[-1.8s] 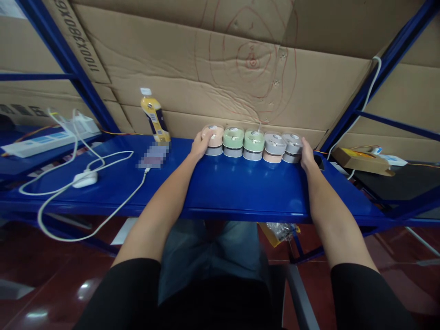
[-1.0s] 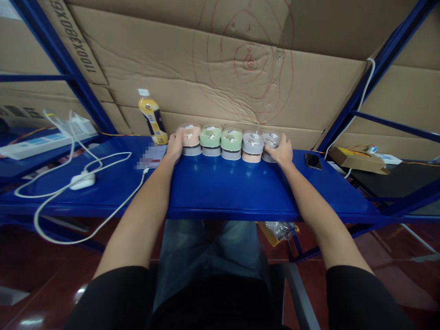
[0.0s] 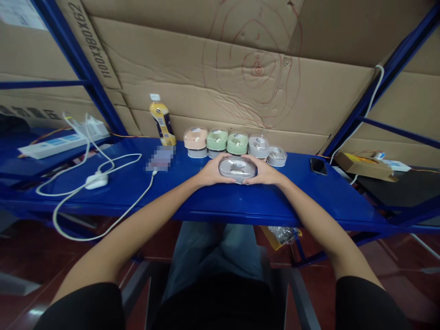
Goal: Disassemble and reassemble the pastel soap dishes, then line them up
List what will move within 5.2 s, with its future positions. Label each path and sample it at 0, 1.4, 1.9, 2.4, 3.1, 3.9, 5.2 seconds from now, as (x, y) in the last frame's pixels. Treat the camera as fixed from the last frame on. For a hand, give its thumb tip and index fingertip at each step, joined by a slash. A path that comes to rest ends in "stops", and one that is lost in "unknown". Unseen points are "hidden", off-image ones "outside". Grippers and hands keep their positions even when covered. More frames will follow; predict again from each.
grey soap dish with clear lid: (238, 169) (209, 162) (223, 168) (230, 175) (234, 177) (292, 176) (287, 157)
grey soap dish with clear lid: (276, 156) (276, 156) (276, 156) (276, 156) (276, 156) (276, 156) (279, 176)
left hand: (236, 183)/(233, 156) (214, 168)/(211, 162) (227, 176)/(222, 156) (235, 192)/(234, 159) (237, 194)/(241, 163) (236, 183)/(238, 165) (237, 187)/(239, 165)
right hand: (243, 184)/(238, 157) (261, 189)/(259, 169) (258, 178)/(261, 159) (233, 185)/(235, 163) (236, 185)/(237, 165) (289, 183)/(309, 175) (270, 175)/(286, 167)

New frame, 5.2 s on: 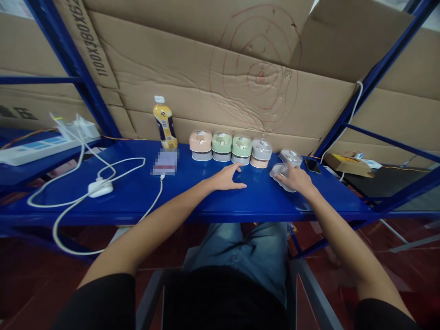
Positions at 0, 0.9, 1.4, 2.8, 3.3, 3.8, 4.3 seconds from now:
grey soap dish with clear lid: (282, 175) (246, 170) (249, 174) (279, 158) stops
grey soap dish with clear lid: (261, 149) (261, 149) (261, 149) (261, 149) (259, 147) (261, 147) (256, 174)
left hand: (246, 187)/(244, 167) (242, 177)/(243, 173) (247, 185)/(244, 159) (244, 182)/(245, 170) (245, 182)/(245, 173) (245, 182)/(245, 173) (246, 184)/(244, 157)
right hand: (274, 175)/(286, 167) (271, 182)/(277, 168) (264, 182)/(264, 161) (280, 160)/(283, 153) (254, 154)/(264, 146) (256, 154)/(267, 146) (262, 188)/(260, 165)

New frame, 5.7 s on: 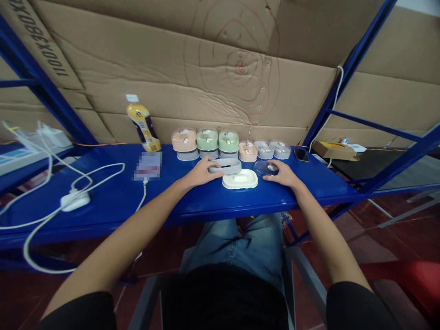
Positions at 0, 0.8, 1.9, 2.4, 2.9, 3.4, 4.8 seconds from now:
grey soap dish with clear lid: (225, 166) (240, 174) (279, 140) stops
peach soap dish with clear lid: (247, 150) (247, 150) (247, 150) (240, 149) (245, 167) (234, 176) (239, 173)
left hand: (224, 173)/(220, 170) (239, 189)/(236, 161) (237, 186)/(236, 165) (236, 185)/(236, 167) (238, 188)/(233, 159) (238, 186)/(241, 177) (236, 184)/(234, 162)
right hand: (263, 178)/(265, 163) (239, 185)/(234, 164) (273, 144)/(289, 137) (239, 162)/(242, 148) (244, 174)/(251, 162) (253, 167)/(258, 158) (242, 187)/(241, 165)

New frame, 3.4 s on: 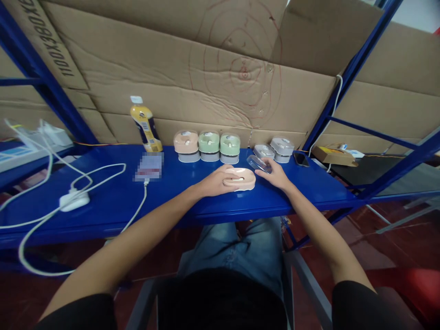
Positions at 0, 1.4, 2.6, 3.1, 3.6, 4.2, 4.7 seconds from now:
peach soap dish with clear lid: (239, 179) (242, 176) (248, 152) stops
green soap dish with clear lid: (230, 144) (230, 144) (229, 142) (244, 166) (238, 180) (239, 171) (235, 172)
left hand: (239, 189)/(242, 180) (237, 187)/(236, 165) (232, 180)/(233, 170) (234, 176)/(224, 150) (237, 196)/(237, 166) (235, 179)/(236, 175) (235, 181)/(234, 163)
right hand: (254, 171)/(259, 161) (243, 190)/(242, 168) (221, 151)/(232, 140) (249, 181)/(247, 158) (238, 194)/(235, 167) (259, 170)/(265, 162) (259, 173)/(263, 158)

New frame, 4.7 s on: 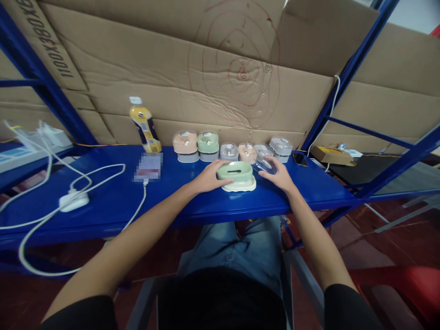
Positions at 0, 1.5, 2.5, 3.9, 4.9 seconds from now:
peach soap dish with clear lid: (247, 152) (247, 152) (247, 152) (240, 175) (229, 166)
green soap dish with clear lid: (234, 171) (239, 179) (264, 142) stops
left hand: (234, 180)/(233, 163) (237, 194)/(237, 163) (234, 180)/(234, 167) (237, 190)/(232, 158) (228, 172)/(228, 170)
right hand: (258, 173)/(262, 158) (240, 197)/(235, 169) (259, 146)/(272, 138) (239, 186)/(240, 164) (255, 167)/(256, 158)

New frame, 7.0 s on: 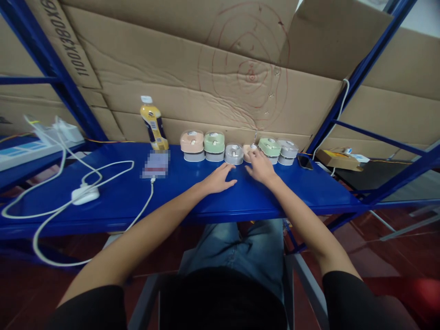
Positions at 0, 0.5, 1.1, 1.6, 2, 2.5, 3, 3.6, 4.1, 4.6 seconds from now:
grey soap dish with clear lid: (234, 154) (237, 165) (240, 176) (239, 172) (230, 167) (242, 175) (240, 176) (239, 167) hidden hidden
left hand: (236, 181)/(237, 170) (229, 166)/(228, 162) (237, 191)/(236, 158) (238, 180)/(237, 176) (231, 174)/(229, 166) (240, 191)/(237, 160) (239, 191)/(236, 160) (226, 168)/(226, 163) (211, 159)/(214, 154) (209, 158)/(212, 152)
right hand: (247, 166)/(246, 153) (232, 172)/(240, 161) (244, 181)/(239, 160) (255, 171)/(256, 159) (256, 173)/(256, 159) (244, 186)/(238, 164) (240, 187)/(232, 167) (239, 178)/(246, 163) (224, 159)/(222, 143) (222, 153)/(216, 139)

